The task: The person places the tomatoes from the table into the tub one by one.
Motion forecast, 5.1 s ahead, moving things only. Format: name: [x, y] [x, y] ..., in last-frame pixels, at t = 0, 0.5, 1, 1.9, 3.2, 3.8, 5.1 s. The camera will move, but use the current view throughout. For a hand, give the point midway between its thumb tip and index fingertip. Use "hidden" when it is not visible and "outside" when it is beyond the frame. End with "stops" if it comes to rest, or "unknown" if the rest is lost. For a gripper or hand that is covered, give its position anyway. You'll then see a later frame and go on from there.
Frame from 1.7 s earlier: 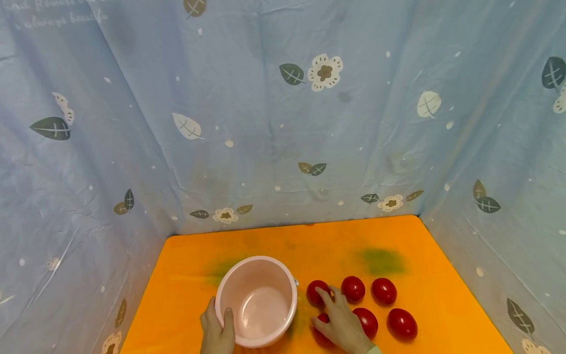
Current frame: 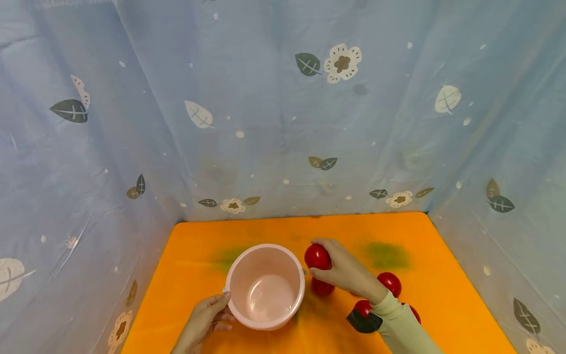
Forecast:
red tomato: [317, 258] [262, 266] [255, 288] [258, 294] stops
right hand: [312, 258] [256, 271] [253, 300] [258, 304] [338, 223] [360, 304] [358, 307]

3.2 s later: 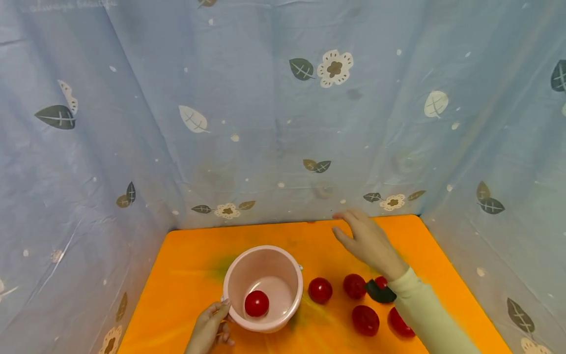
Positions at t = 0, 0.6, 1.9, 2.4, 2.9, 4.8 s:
red tomato: [365, 321] [365, 321] [361, 306] [342, 259] [294, 226] hidden
right hand: [333, 226] [357, 309] [355, 312] [336, 262] [290, 231] unknown

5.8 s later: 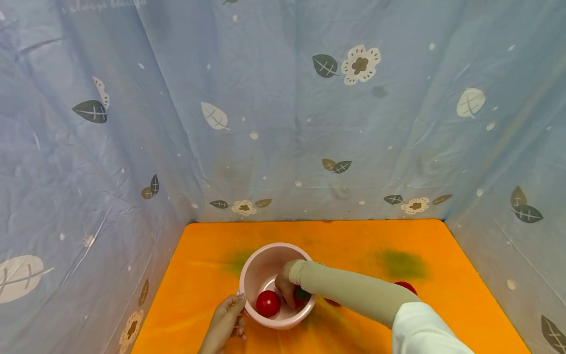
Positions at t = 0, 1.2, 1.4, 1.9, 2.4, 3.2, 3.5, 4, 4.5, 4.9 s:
red tomato: [434, 336] [434, 336] [434, 336] [434, 336] [426, 326] [421, 291] [390, 251] [320, 229] [271, 275] [267, 277]
right hand: [292, 308] [323, 238] [354, 249] [406, 293] [416, 320] [411, 285] [378, 245] [306, 228] [263, 282] [261, 287]

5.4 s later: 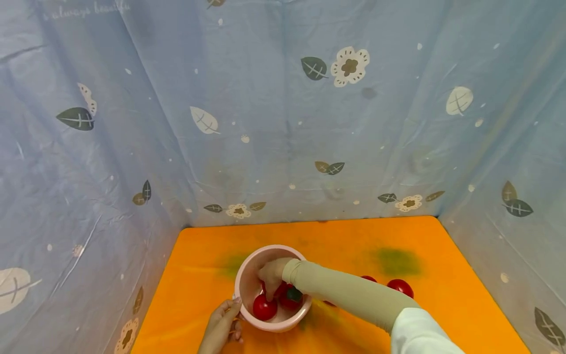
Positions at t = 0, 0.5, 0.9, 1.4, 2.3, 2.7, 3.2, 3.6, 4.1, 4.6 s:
red tomato: [330, 302] [330, 302] [330, 302] [330, 302] [330, 302] [330, 302] [328, 292] [331, 284] [318, 243] [270, 267]
right hand: [268, 298] [270, 297] [268, 293] [267, 281] [317, 250] [319, 283] [322, 295] [324, 283] [310, 241] [265, 271]

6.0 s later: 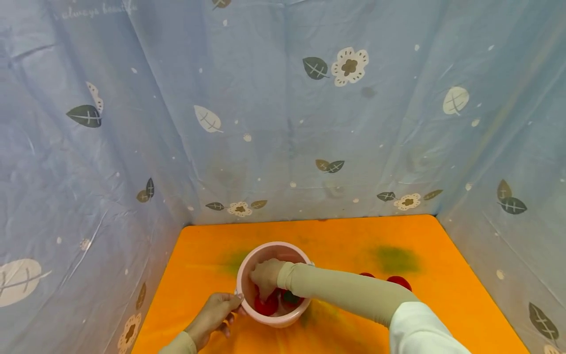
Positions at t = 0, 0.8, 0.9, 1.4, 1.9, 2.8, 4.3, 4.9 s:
red tomato: [367, 276] [367, 276] [367, 276] [367, 276] [370, 284] [360, 272] [265, 267] [286, 274]
right hand: [260, 296] [272, 265] [286, 251] [360, 264] [364, 282] [354, 273] [260, 271] [282, 280]

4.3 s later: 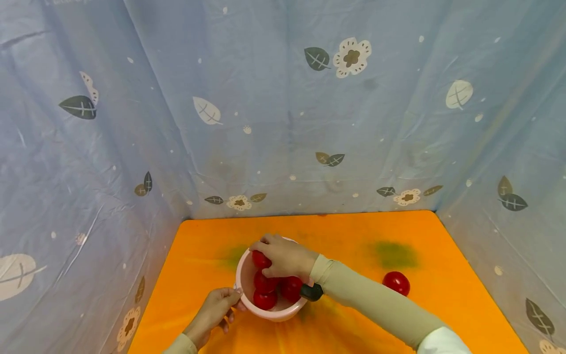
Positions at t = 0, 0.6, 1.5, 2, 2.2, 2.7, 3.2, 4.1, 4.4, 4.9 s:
red tomato: [262, 259] [283, 266] [292, 274] stops
red tomato: [396, 284] [396, 284] [396, 284] [396, 284] [396, 284] [396, 284] [396, 284] [391, 278] [392, 277] [371, 233]
right hand: [257, 263] [279, 272] [284, 287] [265, 263] [265, 231] [342, 213] [379, 239] [384, 280] [387, 284] [364, 238]

